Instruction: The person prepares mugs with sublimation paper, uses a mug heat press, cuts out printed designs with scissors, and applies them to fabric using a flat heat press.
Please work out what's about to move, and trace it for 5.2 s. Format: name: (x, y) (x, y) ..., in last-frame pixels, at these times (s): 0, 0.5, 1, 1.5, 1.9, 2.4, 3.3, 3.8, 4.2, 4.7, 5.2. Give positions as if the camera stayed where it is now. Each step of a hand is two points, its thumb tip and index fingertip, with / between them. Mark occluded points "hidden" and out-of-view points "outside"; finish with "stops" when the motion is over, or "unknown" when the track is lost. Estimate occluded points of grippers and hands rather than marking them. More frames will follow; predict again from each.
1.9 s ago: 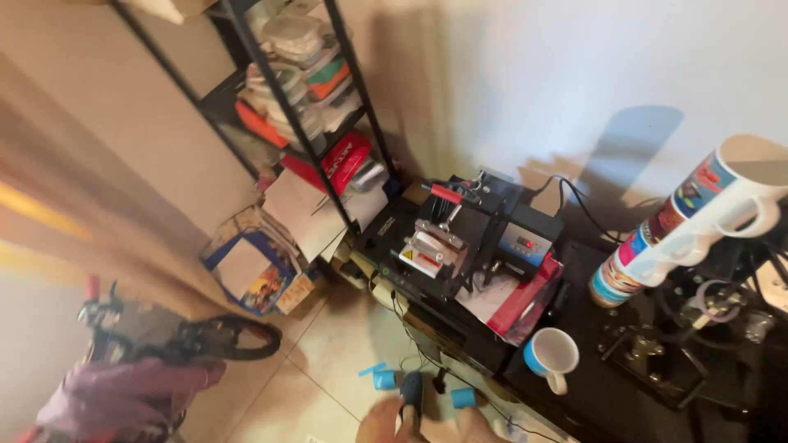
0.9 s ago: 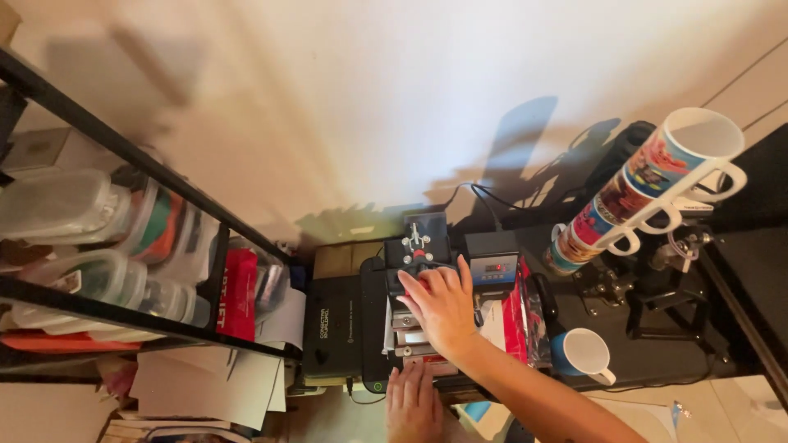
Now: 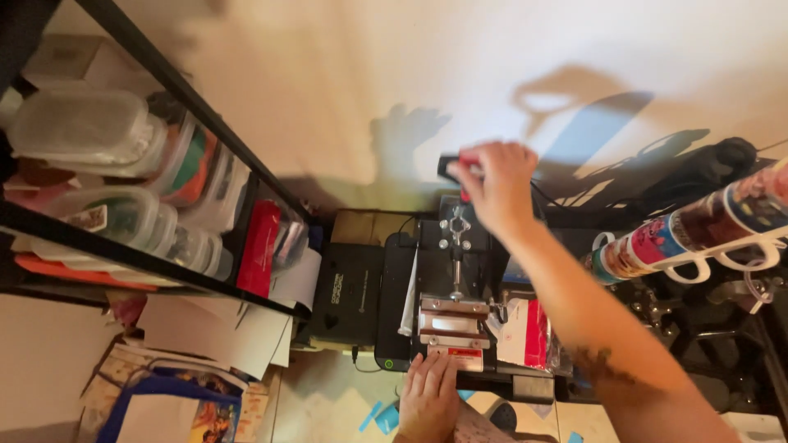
mug press lever with red grip: (480, 167) (475, 102) stops
white mug with pink Sofia print: (452, 324) (452, 324) (452, 324) (430, 315) (357, 294) (436, 298) outside outside outside outside outside
blue-backed Sofia transfer paper: hidden hidden hidden (416, 317) (349, 307) (426, 315) outside outside outside outside outside
left hand: (449, 375)/(456, 360) (449, 378)/(456, 363) (444, 380)/(455, 361) (449, 384)/(455, 362) (430, 392)/(426, 381) (441, 349)/(437, 349) outside outside outside outside outside
right hand: (448, 165)/(460, 167) (447, 107)/(476, 106) (455, 215)/(436, 238) (433, 322)/(437, 314) (386, 302)/(385, 299) (463, 347)/(465, 335) outside outside outside outside outside

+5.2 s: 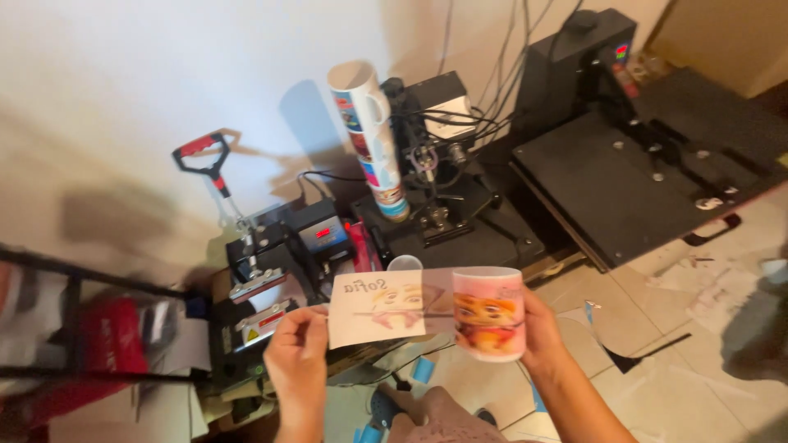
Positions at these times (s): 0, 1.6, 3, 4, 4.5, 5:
white mug with pink Sofia print: (489, 314) (719, 370) (394, 259) (356, 257) stops
white mug wrapped in blue paper: (404, 265) (404, 265) (348, 335) (218, 323) (224, 319) (224, 315)
blue-backed Sofia transfer paper: (384, 306) (621, 378) hidden hidden hidden hidden
left hand: (319, 319)/(323, 320) (602, 360)/(615, 369) (351, 358)/(352, 356) (202, 339)/(209, 338) (209, 333)/(216, 331) (210, 328)/(216, 326)
right hand: (512, 288)/(489, 293) (750, 378)/(780, 375) (425, 278)/(420, 285) (377, 323)/(382, 324) (367, 326)/(370, 327) (361, 329)/(365, 333)

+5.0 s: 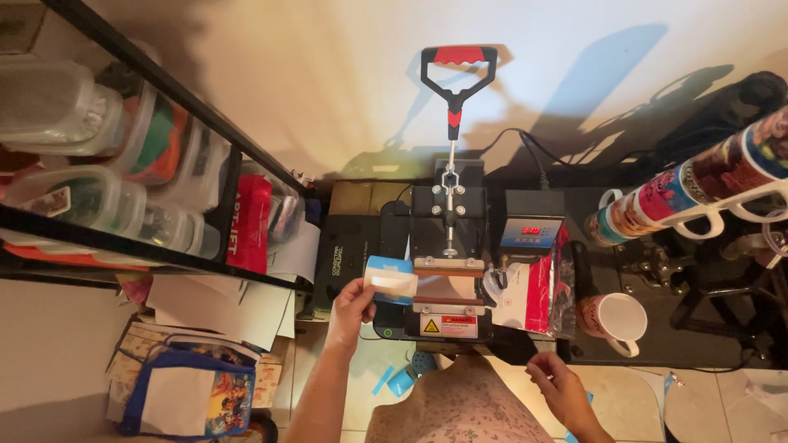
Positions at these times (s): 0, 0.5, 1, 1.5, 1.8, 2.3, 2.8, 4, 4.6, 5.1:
mug press lever with red grip: (458, 55) (458, 55) (458, 55) (458, 55) (458, 55) (459, 58) (459, 159) (432, 247) hidden hidden
white mug wrapped in blue paper: (392, 279) (424, 285) (433, 288) (433, 288) (444, 291) (444, 291) (444, 291) (444, 291) hidden hidden
left hand: (373, 287)/(378, 287) (398, 289)/(401, 297) (417, 283)/(419, 281) (420, 283)/(421, 283) (404, 283)/(404, 278) (445, 341)/(406, 273) (442, 338)/(388, 281) (395, 349)/(350, 313) (556, 421)/(556, 401) unknown
right hand: (531, 366)/(530, 369) (531, 369)/(529, 370) (453, 297)/(447, 282) (449, 294)/(443, 283) (472, 187)/(485, 172) (489, 43)/(494, 54) (489, 145)/(476, 148) (524, 281)/(533, 246) outside unknown

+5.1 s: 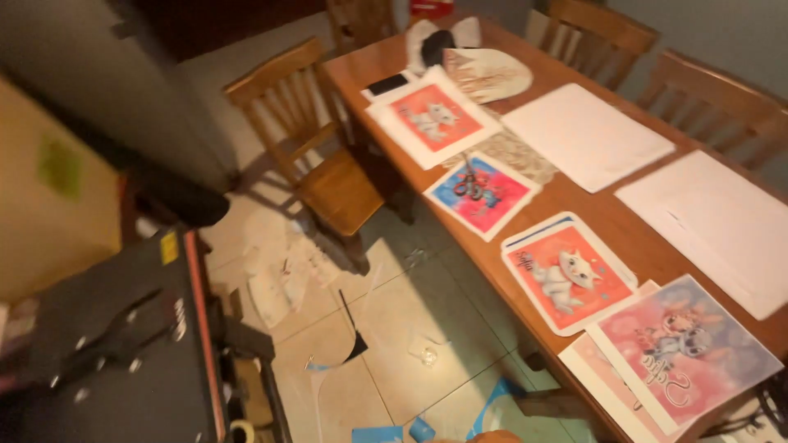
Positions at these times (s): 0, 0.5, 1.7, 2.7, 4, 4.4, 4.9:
black-handled scissors: (469, 180) (469, 180) (472, 165) (440, 261) (416, 198) (416, 194) (417, 191)

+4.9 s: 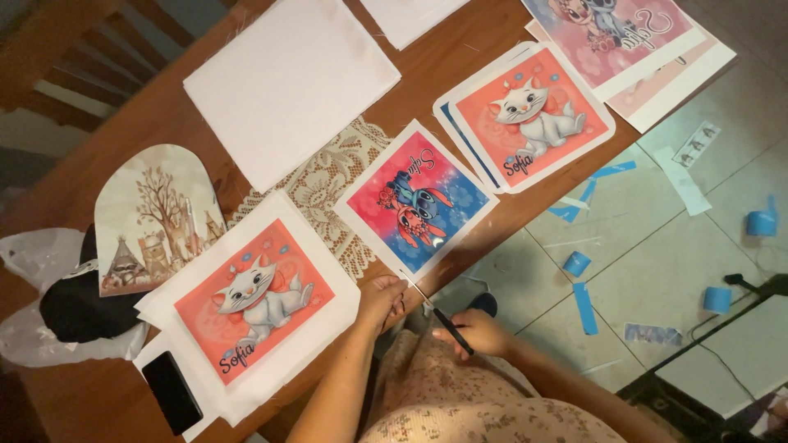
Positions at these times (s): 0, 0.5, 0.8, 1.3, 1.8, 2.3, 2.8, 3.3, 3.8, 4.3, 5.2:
black-handled scissors: (441, 317) (440, 319) (439, 317) (433, 313) (426, 308) (418, 302) (406, 296) (401, 290) (400, 287) (395, 285) (388, 277)
left hand: (407, 281)/(403, 290) (406, 282)/(404, 287) (407, 284)/(405, 288) (409, 288)/(407, 292) (407, 291)/(407, 293) (405, 294)/(409, 290) (403, 296)/(410, 291) (401, 295)/(405, 289) (408, 295)/(409, 289) (403, 295)/(404, 288) (415, 299)/(414, 308)
right hand: (430, 334)/(447, 342) (431, 340)/(450, 348) (431, 342)/(452, 350) (429, 331)/(446, 342) (433, 326)/(440, 341) (422, 319)/(437, 334) (404, 313)/(422, 324) (408, 306)/(416, 321) (407, 303)/(419, 315) (403, 296)/(412, 312) (392, 287)/(410, 296)

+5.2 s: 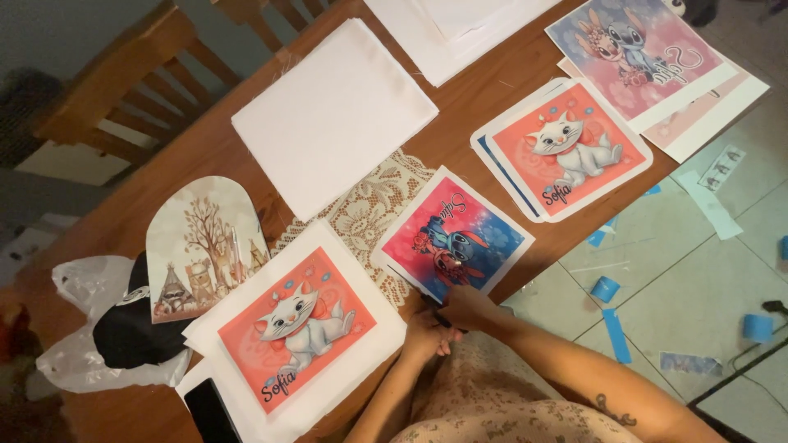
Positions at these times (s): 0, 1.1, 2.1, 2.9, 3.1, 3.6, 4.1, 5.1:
black-handled scissors: (431, 305) (416, 295) (404, 289) (397, 283) (396, 285) (533, 315) (683, 302) (517, 337)
left hand: (459, 327)/(458, 336) (444, 328)/(451, 341) (456, 325)/(452, 339) (456, 330)/(454, 338) (460, 334)/(466, 348) (498, 339)/(498, 337) (478, 298)/(446, 259) (404, 284)/(416, 278)
right hand: (435, 315)/(453, 324) (424, 302)/(441, 309) (406, 296)/(431, 305) (385, 303)/(423, 301) (403, 292)/(426, 300) (537, 342)/(540, 347) (651, 328)/(683, 302) (512, 353)/(519, 364)

